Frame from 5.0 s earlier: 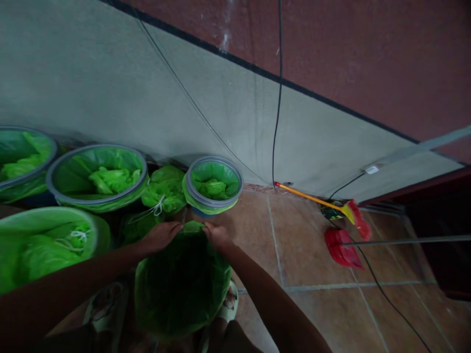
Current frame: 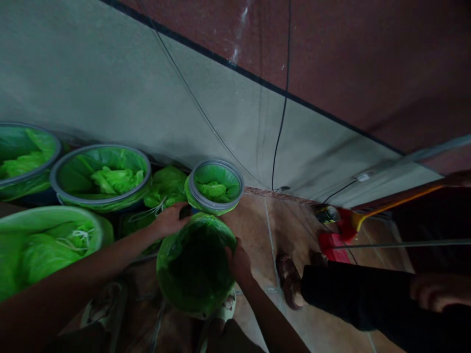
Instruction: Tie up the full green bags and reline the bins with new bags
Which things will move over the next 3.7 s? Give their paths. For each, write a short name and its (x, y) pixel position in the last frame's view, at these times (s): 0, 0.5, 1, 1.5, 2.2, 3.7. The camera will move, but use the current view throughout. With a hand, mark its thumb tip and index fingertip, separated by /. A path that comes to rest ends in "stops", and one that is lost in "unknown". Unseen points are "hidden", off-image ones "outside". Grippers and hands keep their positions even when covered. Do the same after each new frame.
gray plastic bin rim ring: (216, 183) (216, 183) (216, 183) (216, 184) (200, 254) (197, 261)
left hand: (190, 217)/(190, 206) (199, 223)/(199, 223) (192, 230)/(194, 220) (192, 224)/(199, 217) (178, 220)/(178, 219) (168, 245)/(168, 243)
right hand: (231, 247)/(237, 239) (217, 223)/(213, 222) (217, 232)/(222, 221) (225, 209)/(220, 208) (244, 291)/(232, 276) (236, 259)/(238, 246)

